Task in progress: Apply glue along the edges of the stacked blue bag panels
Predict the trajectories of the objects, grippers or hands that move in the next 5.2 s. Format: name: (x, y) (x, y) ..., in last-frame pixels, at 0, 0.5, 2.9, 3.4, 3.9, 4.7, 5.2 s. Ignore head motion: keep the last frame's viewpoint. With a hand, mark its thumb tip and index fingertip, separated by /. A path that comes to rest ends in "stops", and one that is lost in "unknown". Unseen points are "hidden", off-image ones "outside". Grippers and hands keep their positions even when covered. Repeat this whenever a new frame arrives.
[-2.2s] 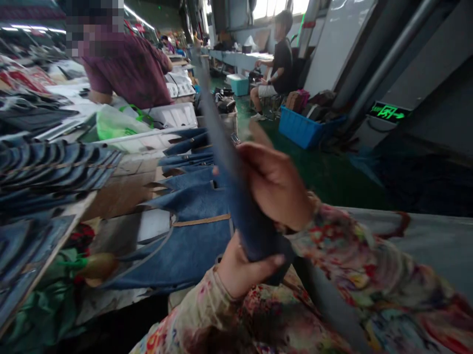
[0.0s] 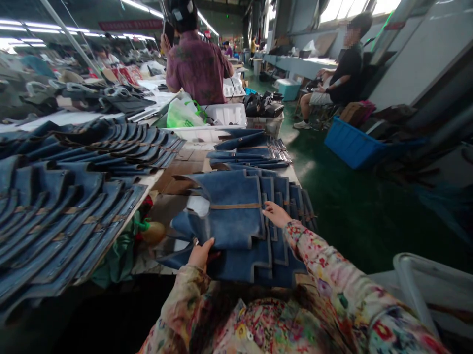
blue bag panel with tan strip: (225, 209) (225, 209) (231, 181) stops
blue bag panel with tan strip: hidden hidden hidden (329, 248) (222, 231) (211, 229) (214, 230)
left hand: (216, 238)/(210, 237) (204, 233)/(212, 243) (267, 255)/(268, 235) (282, 296)/(276, 245) (215, 276)/(213, 268) (203, 266)/(209, 264) (185, 267)/(184, 264)
right hand: (263, 210)/(262, 204) (256, 224)/(255, 214) unknown

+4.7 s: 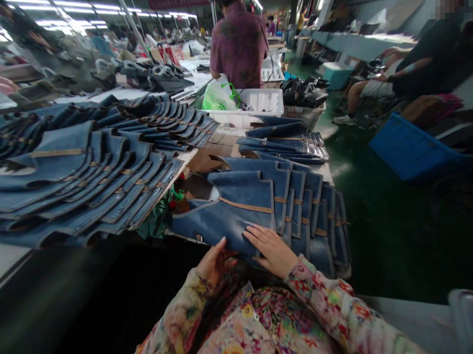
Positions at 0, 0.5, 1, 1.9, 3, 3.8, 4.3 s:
glue bottle with green nozzle: (180, 206) (180, 206) (180, 206) (182, 177) (319, 245) (389, 216) (430, 199)
left hand: (226, 241)/(231, 240) (210, 237)/(209, 235) (185, 238)/(186, 241) (187, 188)/(168, 169) (322, 236)/(313, 225) (277, 200)/(273, 189) unknown
right hand: (259, 258)/(244, 235) (264, 244)/(253, 236) (269, 250)/(255, 241) (267, 257)/(257, 238) (334, 239)/(319, 229) unknown

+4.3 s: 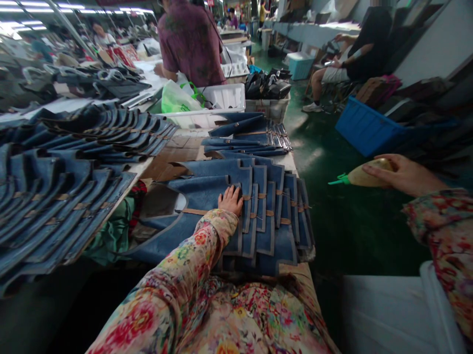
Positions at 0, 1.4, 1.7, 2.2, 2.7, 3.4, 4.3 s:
glue bottle with green nozzle: (367, 175) (326, 175) (325, 174) (331, 188) (331, 191) (333, 198) (338, 224)
right hand: (362, 168)/(375, 162) (324, 171)/(330, 165) (324, 171)/(329, 165) (329, 183)/(329, 179) (331, 187)/(332, 181) (334, 195)/(333, 189) (338, 222)/(332, 212)

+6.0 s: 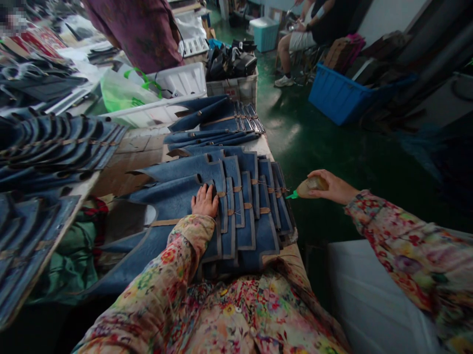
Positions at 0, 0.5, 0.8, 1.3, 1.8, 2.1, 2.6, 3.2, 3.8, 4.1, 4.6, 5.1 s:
glue bottle with green nozzle: (310, 188) (308, 183) (303, 174) (297, 158) (302, 171) (298, 158) (295, 158) (296, 168) (298, 172) (299, 176) (302, 184) (306, 195)
right hand: (308, 193)/(307, 179) (305, 188)/(307, 174) (300, 177)/(303, 165) (294, 159)/(299, 149) (300, 167)/(301, 161) (294, 157)/(298, 149) (294, 154)/(297, 147) (293, 163)/(293, 158) (295, 167)/(296, 161) (297, 171)/(298, 166) (300, 179)/(299, 172) (304, 193)/(302, 183)

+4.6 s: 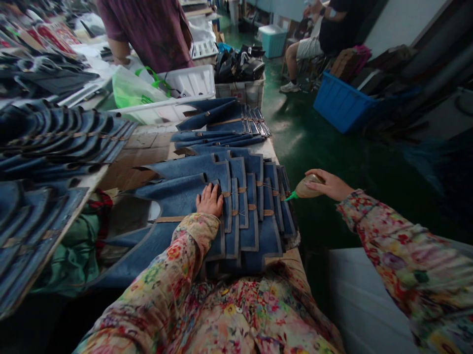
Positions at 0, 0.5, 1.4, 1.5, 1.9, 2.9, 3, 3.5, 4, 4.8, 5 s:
glue bottle with green nozzle: (307, 188) (311, 199) (314, 216) (310, 206) (312, 218) (305, 191) (303, 187) (296, 169) (301, 169) (295, 168) (295, 170)
right hand: (306, 183)/(305, 176) (309, 197)/(307, 187) (312, 217)/(308, 205) (310, 208)/(308, 195) (311, 220)/(306, 207) (304, 194)/(305, 182) (302, 190)/(303, 178) (293, 169)/(297, 159) (298, 165)/(301, 159) (292, 163)/(294, 158) (291, 165)/(295, 160)

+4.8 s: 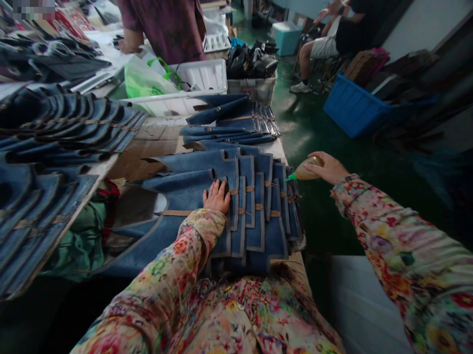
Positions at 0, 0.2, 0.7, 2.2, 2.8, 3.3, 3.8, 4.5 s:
glue bottle with green nozzle: (307, 170) (307, 172) (311, 184) (314, 215) (311, 217) (311, 211) (308, 199) (306, 181)
right hand: (304, 165)/(307, 160) (304, 167)/(307, 163) (308, 177)/(310, 172) (314, 214)/(313, 203) (312, 216)/(311, 203) (311, 214)/(311, 200) (307, 203)/(311, 190) (305, 183)/(309, 172)

